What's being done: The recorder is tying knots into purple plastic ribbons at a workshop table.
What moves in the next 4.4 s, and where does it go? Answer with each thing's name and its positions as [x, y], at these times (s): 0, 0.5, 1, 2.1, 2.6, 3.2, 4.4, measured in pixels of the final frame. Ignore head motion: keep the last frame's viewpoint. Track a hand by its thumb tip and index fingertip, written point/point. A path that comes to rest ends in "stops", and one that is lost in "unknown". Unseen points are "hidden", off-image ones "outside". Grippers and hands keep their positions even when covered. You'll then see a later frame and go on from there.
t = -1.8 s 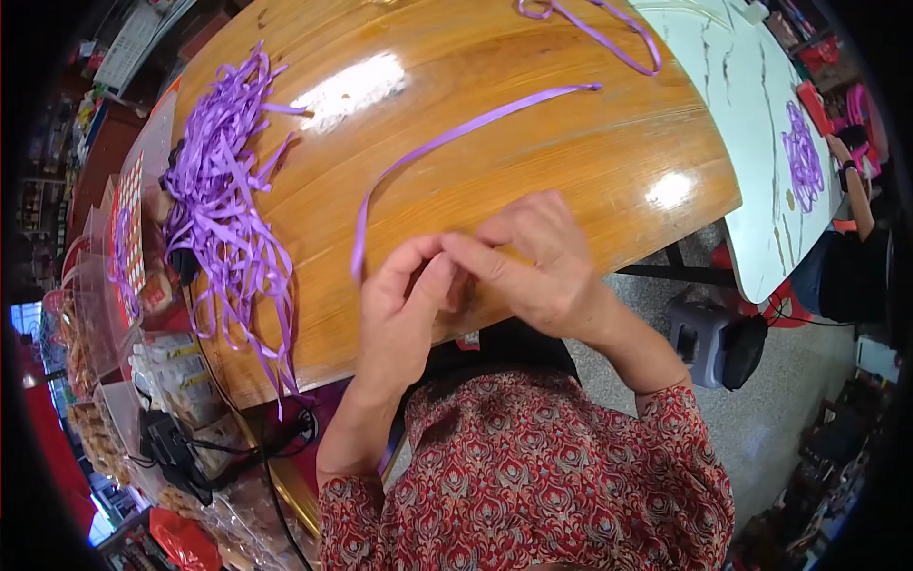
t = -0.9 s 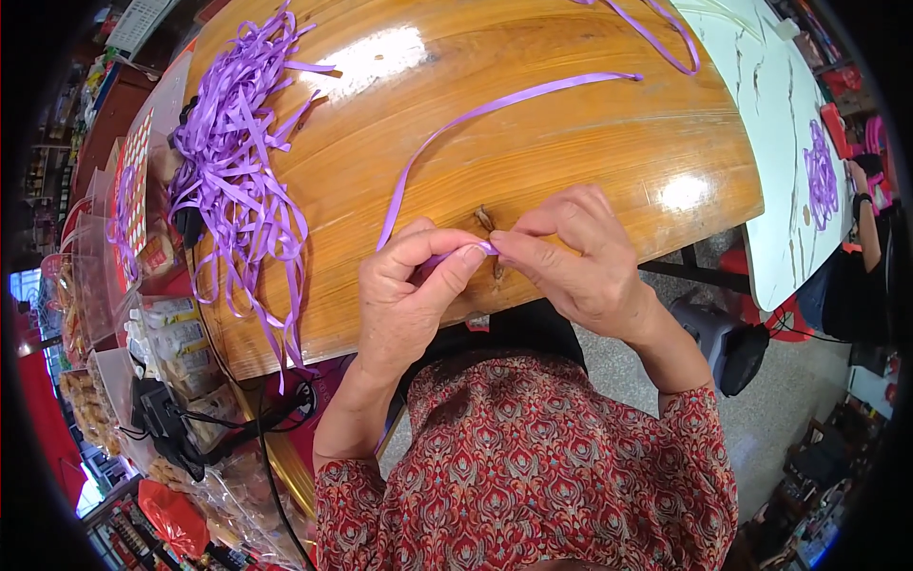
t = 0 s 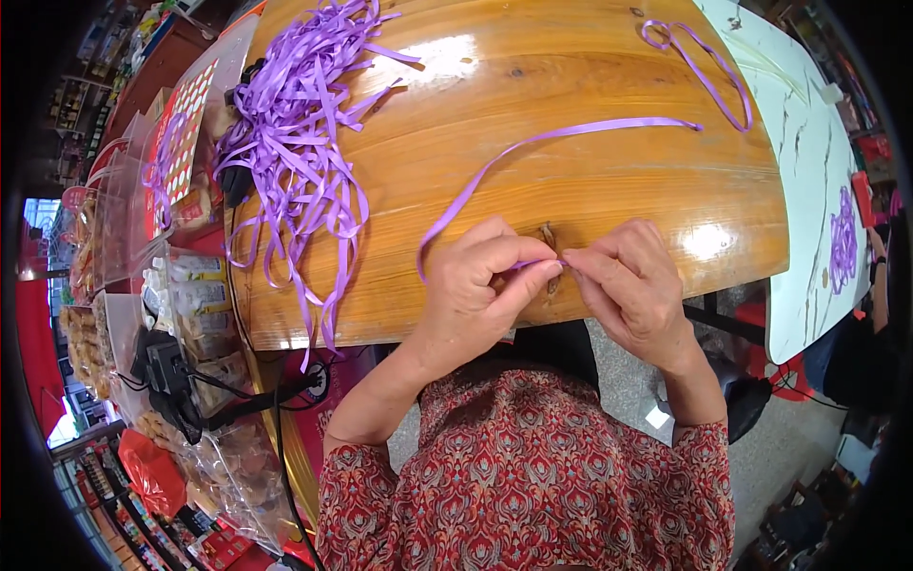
single purple ribbon: [476, 177] [491, 170] [490, 172] [495, 175] [495, 173] [498, 171] [526, 156]
left hand: [549, 267]/[547, 258] [548, 257]/[548, 238] [546, 266]/[538, 248] [525, 280]/[528, 270] [524, 268]/[520, 261] [512, 267]/[504, 260] [515, 271]/[513, 262]
right hand: [587, 269]/[581, 255] [576, 286]/[563, 264] [561, 273]/[550, 246] [567, 298]/[543, 263] [540, 278]/[549, 264] [541, 271]/[541, 243] [543, 276]/[546, 261]

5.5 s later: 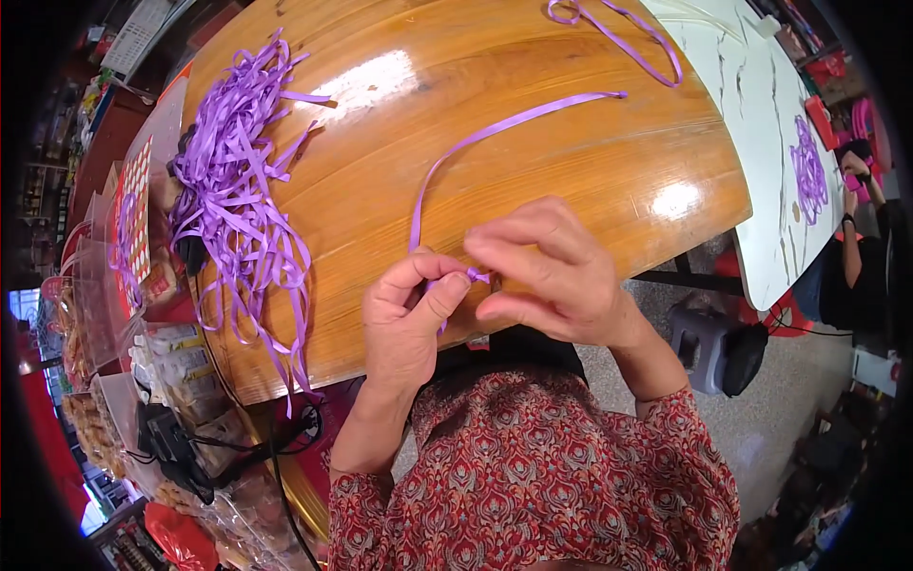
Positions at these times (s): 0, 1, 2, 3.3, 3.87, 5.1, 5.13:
single purple ribbon: [428, 177] [434, 170] [507, 149] [400, 212] [417, 202] [427, 192] [425, 195]
left hand: [461, 279]/[461, 271] [445, 278]/[442, 282] [415, 240]/[392, 200] [518, 211]/[523, 201] [517, 224]/[521, 210] [482, 236]/[477, 215] [449, 238]/[443, 220]
right hand: [490, 303]/[481, 241] [494, 304]/[477, 243] [612, 107]/[618, 90] [550, 222]/[547, 183] [550, 231]/[557, 196] [630, 185]/[631, 155] [636, 179]/[636, 147]

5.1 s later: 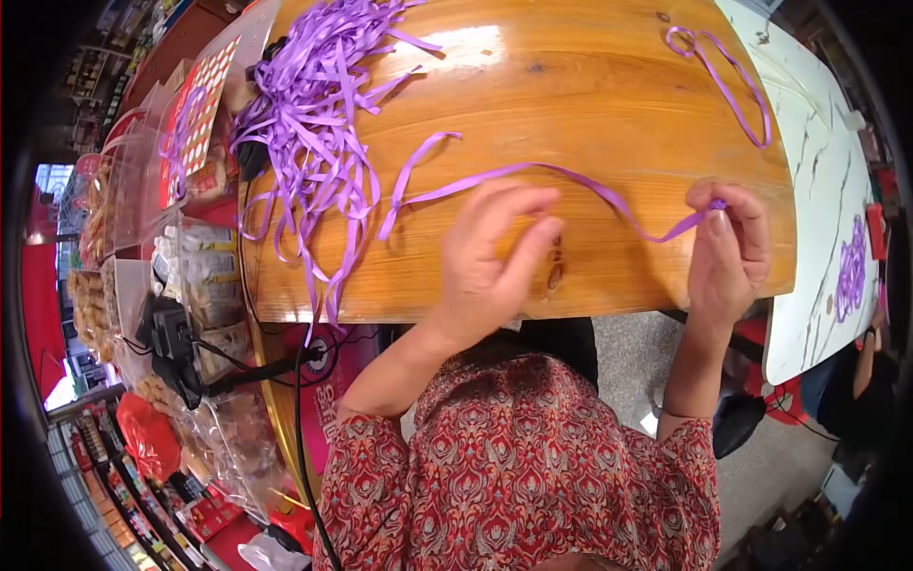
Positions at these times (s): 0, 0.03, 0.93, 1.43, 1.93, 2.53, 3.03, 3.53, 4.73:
single purple ribbon: [521, 166] [517, 168] [506, 183] [482, 161] [497, 211] [468, 207] [441, 230] [474, 261] [495, 259]
left hand: [562, 223]/[564, 201] [530, 215]/[529, 197] [395, 205]/[380, 197] [290, 191]/[296, 180] [258, 210]/[272, 198] [230, 230]/[236, 221] [207, 253]/[215, 236] [391, 262]/[389, 228] [475, 308]/[471, 292]
right hand: [705, 220]/[714, 194] [711, 217]/[719, 188] [678, 181]/[678, 150] [742, 164]/[739, 127] [791, 193]/[783, 152] [757, 182]/[751, 143] [796, 210]/[792, 178] [561, 262]/[562, 221] [500, 310]/[504, 300]

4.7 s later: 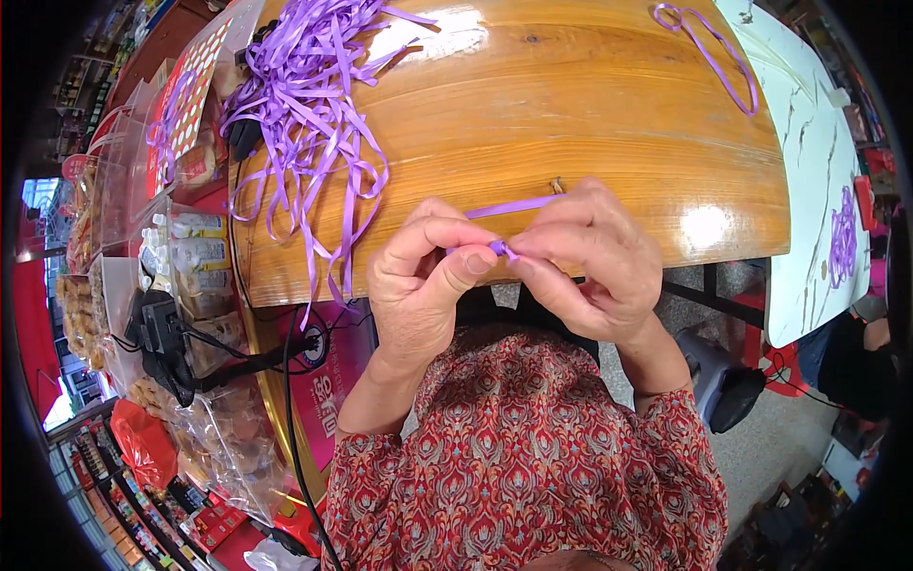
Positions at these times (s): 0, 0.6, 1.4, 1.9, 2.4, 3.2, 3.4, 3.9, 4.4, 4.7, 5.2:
single purple ribbon: [514, 206] [518, 204] [519, 203] [549, 198] [551, 189] stops
left hand: [494, 258]/[488, 241] [502, 260]/[492, 244] [515, 270]/[512, 252] [508, 276]/[503, 268] [491, 284]/[488, 274] [504, 278]/[498, 258] [503, 274]/[498, 254] [502, 279]/[498, 252] [500, 276]/[506, 260] [508, 262]/[510, 242] [493, 264]/[503, 251]
right hand: [520, 259]/[527, 243] [519, 264]/[525, 244] [536, 259]/[539, 236] [521, 290]/[526, 257] [506, 289]/[510, 257] [522, 288]/[527, 241] [517, 281]/[523, 251] [522, 270]/[522, 250] [530, 258]/[533, 249] stops

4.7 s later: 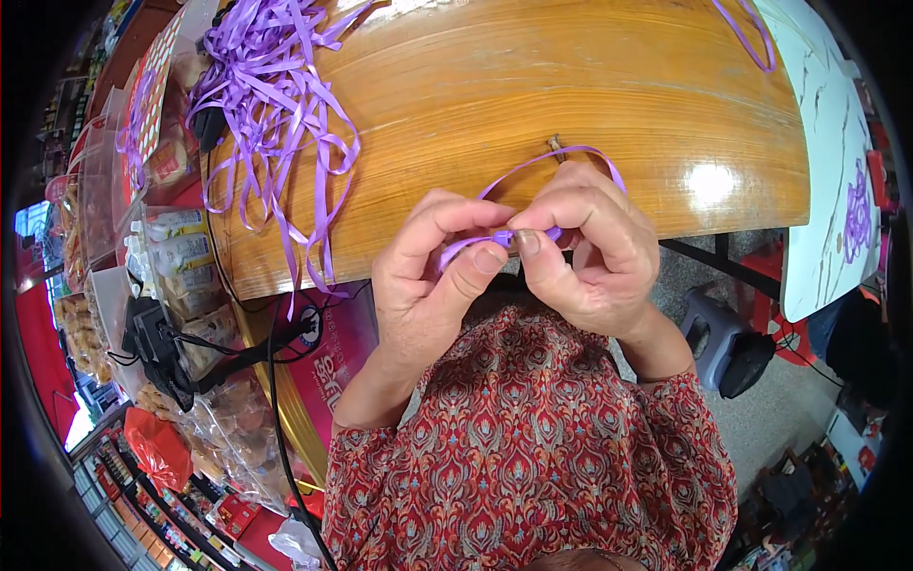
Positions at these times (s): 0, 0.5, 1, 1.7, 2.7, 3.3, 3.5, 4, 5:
left hand: [498, 244]/[500, 218] [480, 246]/[492, 228] [500, 253]/[492, 217] [489, 247]/[498, 232] [482, 242]/[484, 220] [486, 250]/[487, 238] [484, 248]/[487, 237] [487, 256]/[489, 242] [507, 257]/[502, 245]
right hand: [525, 230]/[528, 220] [523, 233]/[529, 222] [516, 235]/[528, 226] [519, 238]/[525, 230] [527, 240]/[532, 204] [509, 251]/[515, 222] [515, 250]/[522, 222] [518, 256]/[520, 227] [529, 259]/[527, 226]

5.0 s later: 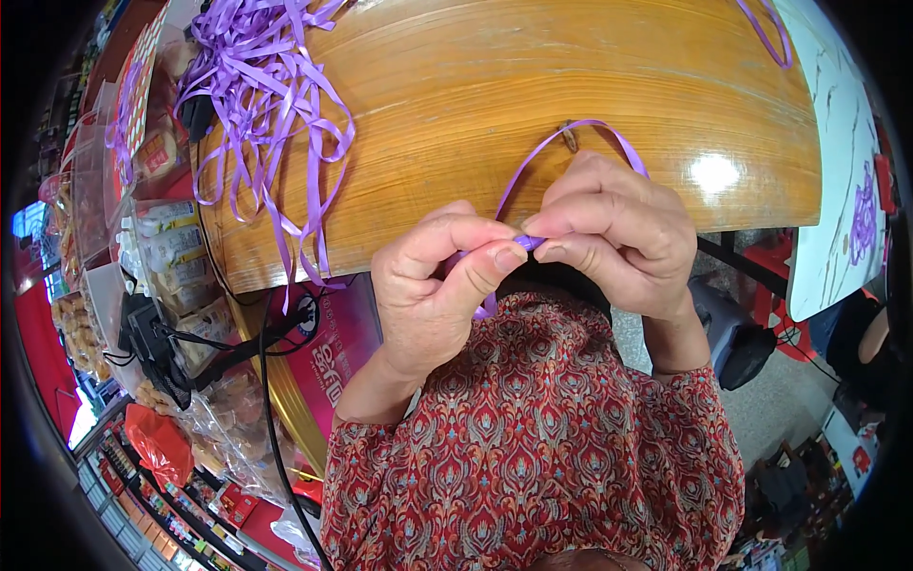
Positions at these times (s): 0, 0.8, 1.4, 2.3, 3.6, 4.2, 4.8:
single purple ribbon: [565, 127] [560, 127] [563, 123] [561, 122] [540, 192] stops
left hand: [514, 254]/[509, 240] [526, 270]/[522, 251] [559, 311]/[549, 291] [537, 289]/[530, 257] [549, 297]/[537, 278] [534, 288]/[526, 270] [545, 320]/[537, 290]
right hand: [538, 256]/[537, 221] [564, 273]/[549, 231] [566, 321]/[568, 270] [559, 284]/[543, 231] [560, 313]/[557, 232] [554, 287]/[549, 252] [562, 309]/[565, 286]

